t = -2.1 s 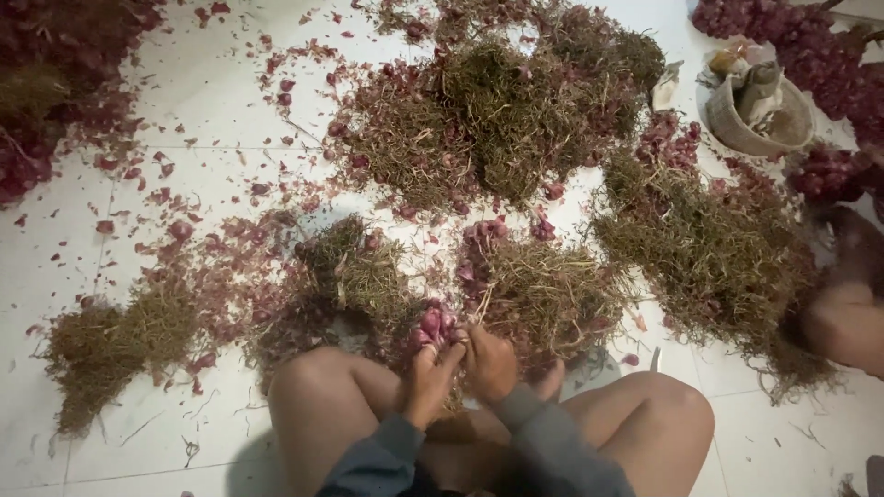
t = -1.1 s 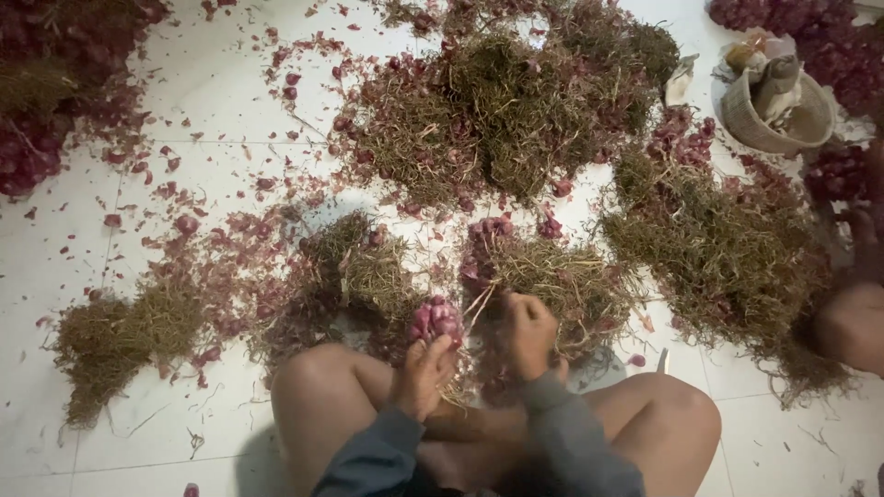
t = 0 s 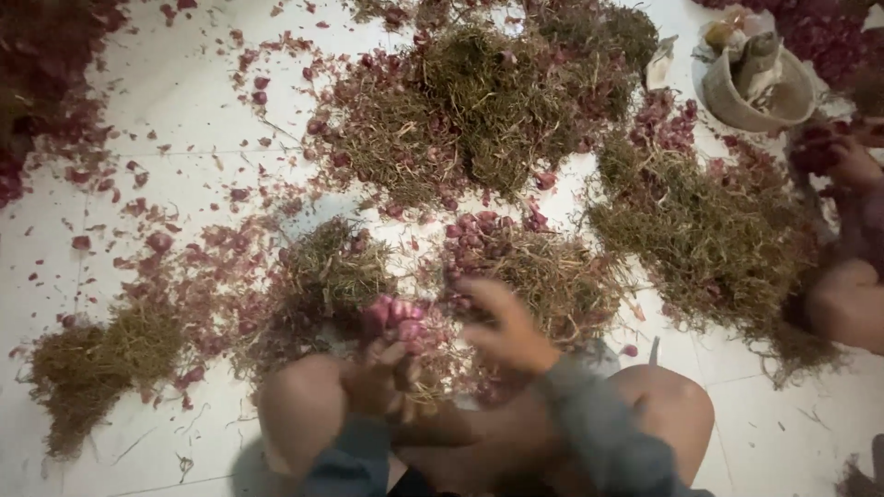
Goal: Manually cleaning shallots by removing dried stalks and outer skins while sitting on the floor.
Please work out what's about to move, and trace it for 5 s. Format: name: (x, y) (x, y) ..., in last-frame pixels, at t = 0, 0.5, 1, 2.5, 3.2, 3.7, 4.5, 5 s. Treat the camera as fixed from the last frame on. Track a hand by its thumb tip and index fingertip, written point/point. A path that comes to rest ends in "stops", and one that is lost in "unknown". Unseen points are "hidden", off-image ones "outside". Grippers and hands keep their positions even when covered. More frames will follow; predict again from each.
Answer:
bunch of purple shallots: (396, 322) (412, 324) (427, 326) (445, 334) (439, 327) (438, 327) (420, 318) (408, 315)
left hand: (411, 346)/(389, 294) (412, 330)/(430, 340) (450, 327)/(455, 344) (465, 357)/(467, 354) (461, 334)/(462, 349) (441, 340)/(451, 342) (425, 332)/(435, 342) (418, 325)/(434, 333)
right hand: (464, 336)/(454, 281) (472, 348)/(460, 348) (451, 329)/(443, 323) (465, 419)/(450, 373) (464, 327)/(469, 323) (472, 314)/(473, 303) (456, 233)/(452, 214) (442, 304)/(439, 297)

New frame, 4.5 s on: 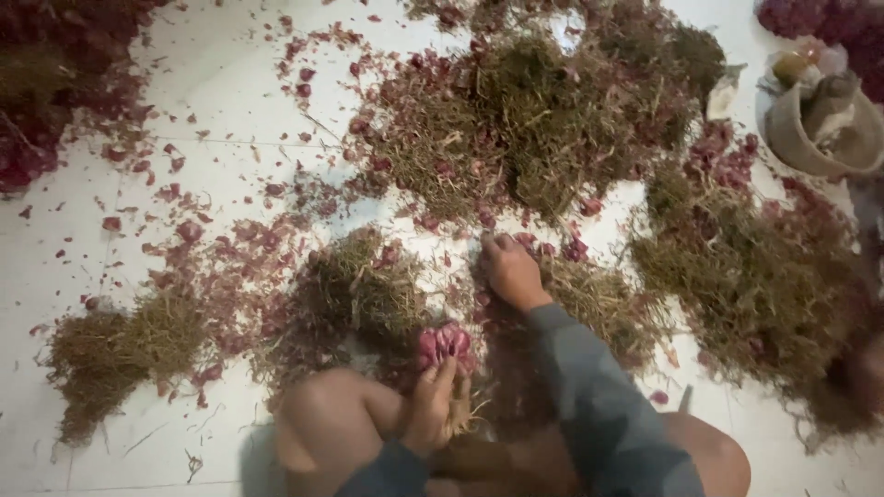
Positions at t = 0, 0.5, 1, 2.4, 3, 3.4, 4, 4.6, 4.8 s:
clump of shallots with dried stalks: (580, 301) (568, 318) (568, 323) (568, 323) (568, 323) (568, 323) (568, 323) (577, 313) (580, 341)
left hand: (449, 361)/(458, 373) (441, 352)/(457, 361) (468, 375)/(478, 365) (451, 365)/(465, 367) (455, 371)/(466, 369) (449, 364)/(471, 362) (440, 359)/(456, 370) (445, 353)/(459, 365) (442, 354)/(460, 363)
right hand: (487, 257)/(485, 237) (472, 336)/(467, 327) (471, 391)/(475, 388) (499, 387)/(490, 383) (464, 380)/(458, 362) (460, 401)/(458, 375) (497, 335)/(487, 329) (493, 299)/(490, 287) (532, 307)/(545, 285)

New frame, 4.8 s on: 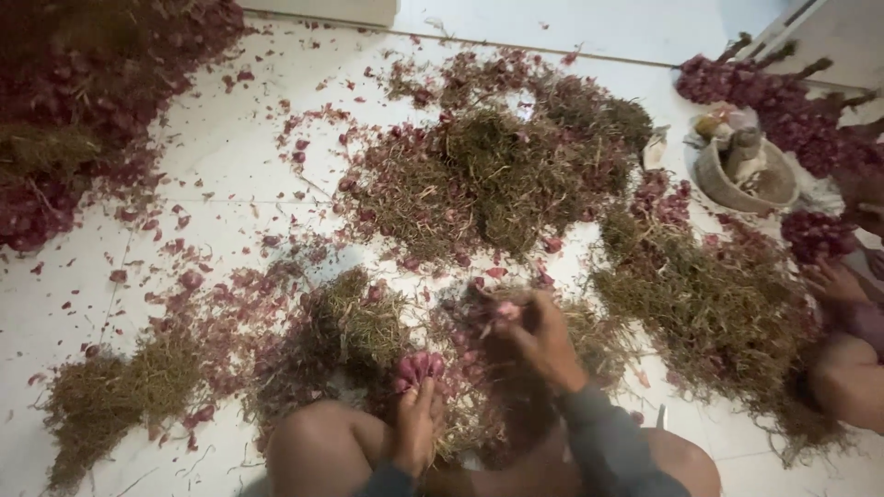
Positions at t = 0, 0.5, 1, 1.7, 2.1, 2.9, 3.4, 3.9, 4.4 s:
bunch of purple shallots: (418, 370) (419, 370) (420, 375) (422, 375) (431, 378) (435, 381) stops
single pale pink shallot: (506, 312) (545, 300) (592, 285) (552, 333) (468, 370) hidden hidden hidden hidden
left hand: (426, 382)/(443, 391) (424, 379)/(441, 393) (427, 385)/(444, 396) (427, 386)/(440, 396) (442, 392)/(449, 402) (427, 389)/(457, 400) (439, 388)/(456, 382) (451, 398)/(460, 402) (454, 399)/(460, 401)
right hand: (501, 325)/(510, 305) (537, 311)/(533, 286) (584, 289)/(577, 293) (540, 344)/(525, 321) (484, 385)/(471, 347) (451, 414)/(440, 387) (458, 453)/(444, 419) (462, 468)/(450, 436) (489, 417)/(487, 403)

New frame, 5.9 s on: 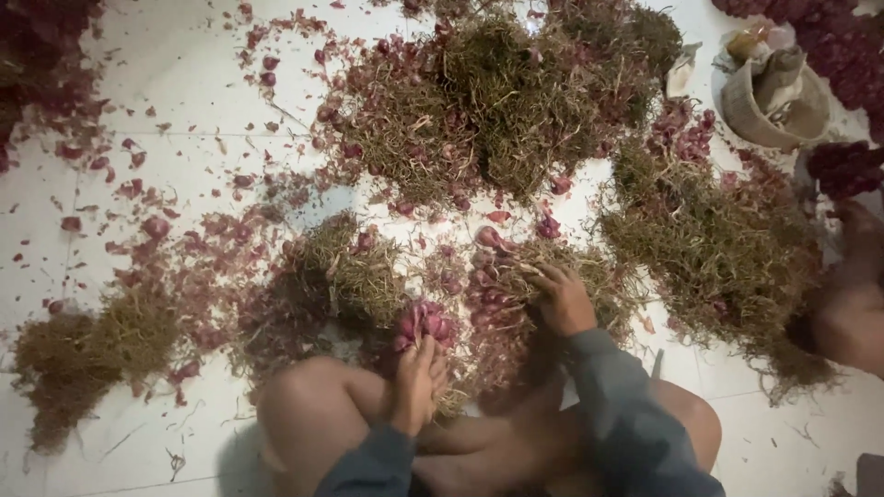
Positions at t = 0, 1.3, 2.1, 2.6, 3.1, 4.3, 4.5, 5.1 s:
bunch of purple shallots: (423, 327) (415, 329) (410, 325) (406, 324) (405, 322) (410, 326) (416, 329) (390, 325)
clump of shallots with dried stalks: (546, 293) (514, 299) (537, 293) (537, 293) (537, 293) (537, 293) (537, 293) (530, 288)
left hand: (423, 340)/(438, 354) (420, 338)/(429, 354) (411, 333)/(428, 341) (411, 333)/(428, 342) (412, 333)/(425, 345) (425, 340)/(431, 345) (440, 343)/(435, 349) (410, 327)/(405, 355)
right hand: (536, 296)/(532, 278) (524, 267)/(510, 245) (436, 299)/(446, 275) (484, 266)/(476, 255) (453, 267)/(457, 271) (453, 353)/(444, 325) (449, 354)/(444, 334) (553, 290)/(548, 286)

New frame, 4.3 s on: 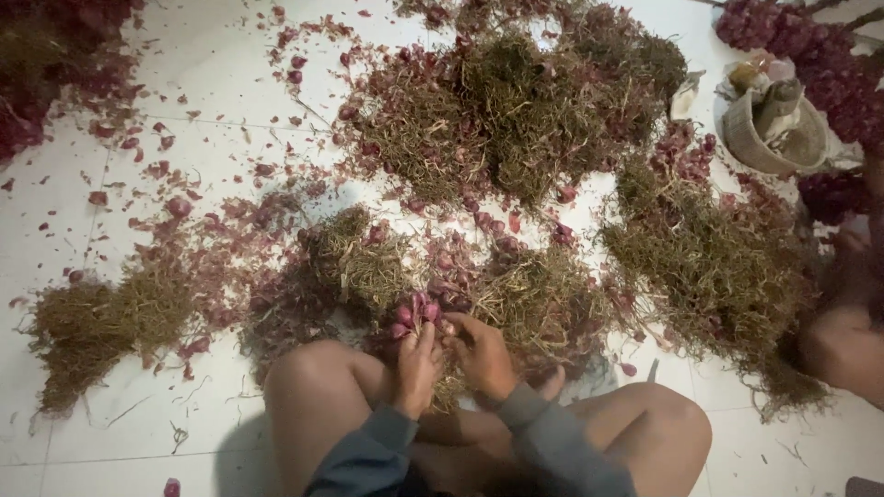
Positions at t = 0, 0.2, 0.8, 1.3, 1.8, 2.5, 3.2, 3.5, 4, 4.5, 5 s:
bunch of purple shallots: (414, 315) (420, 317) (397, 309) (397, 313) (397, 309) (427, 315) (405, 310) (407, 306) (415, 306) (413, 319) (414, 308)
left hand: (427, 329)/(433, 335) (442, 333)/(437, 339) (416, 313)/(409, 339) (414, 314)/(408, 342) (415, 318)/(432, 319) (460, 330)/(444, 347) (417, 319)/(429, 322) (417, 322)/(429, 321) (446, 304)/(441, 326) (441, 323)/(428, 345) (435, 332)/(436, 326)
right hand: (455, 342)/(447, 314) (451, 342)/(447, 322) (553, 289)/(549, 285) (499, 298)/(498, 291) (474, 272)/(468, 267) (453, 336)/(452, 323) (516, 280)/(516, 267) (448, 252)/(441, 236) (448, 317)/(439, 312) (432, 352)/(435, 323) (445, 338)/(443, 339)

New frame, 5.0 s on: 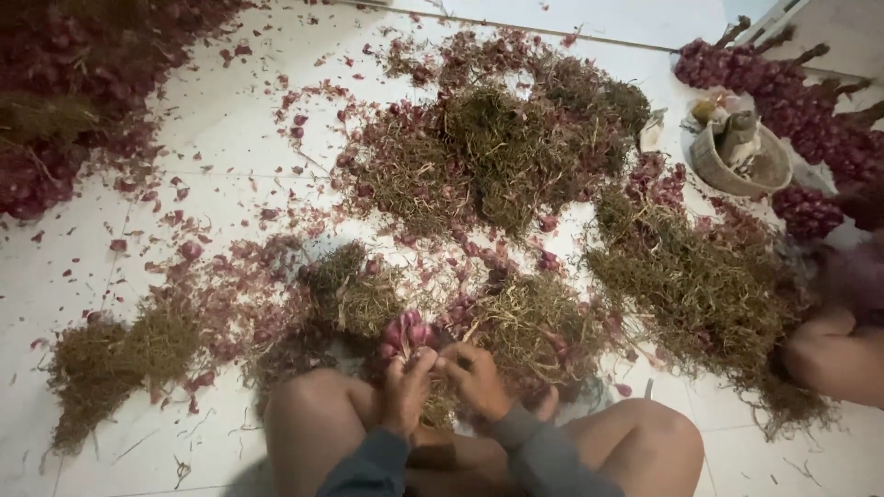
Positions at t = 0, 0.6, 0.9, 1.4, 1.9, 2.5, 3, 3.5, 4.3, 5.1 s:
bunch of purple shallots: (407, 335) (414, 339) (411, 336) (410, 337) (409, 339) (406, 341) (390, 339) (405, 343) (416, 349) (387, 339)
left hand: (429, 357)/(430, 352) (434, 363)/(435, 358) (431, 361)/(433, 349) (421, 357)/(432, 365) (421, 356)/(432, 367) (424, 355)/(427, 362) (397, 345)/(413, 351) (416, 352)/(426, 356) (429, 346)/(447, 350) (388, 346)/(402, 356)
right hand: (439, 364)/(438, 365) (474, 327)/(473, 326) (451, 352)/(443, 341) (438, 377)/(432, 347) (443, 374)/(434, 348) (443, 376)/(436, 353) (463, 380)/(471, 387) (664, 319)/(661, 347) (434, 362)/(427, 354) (434, 398)/(415, 372)

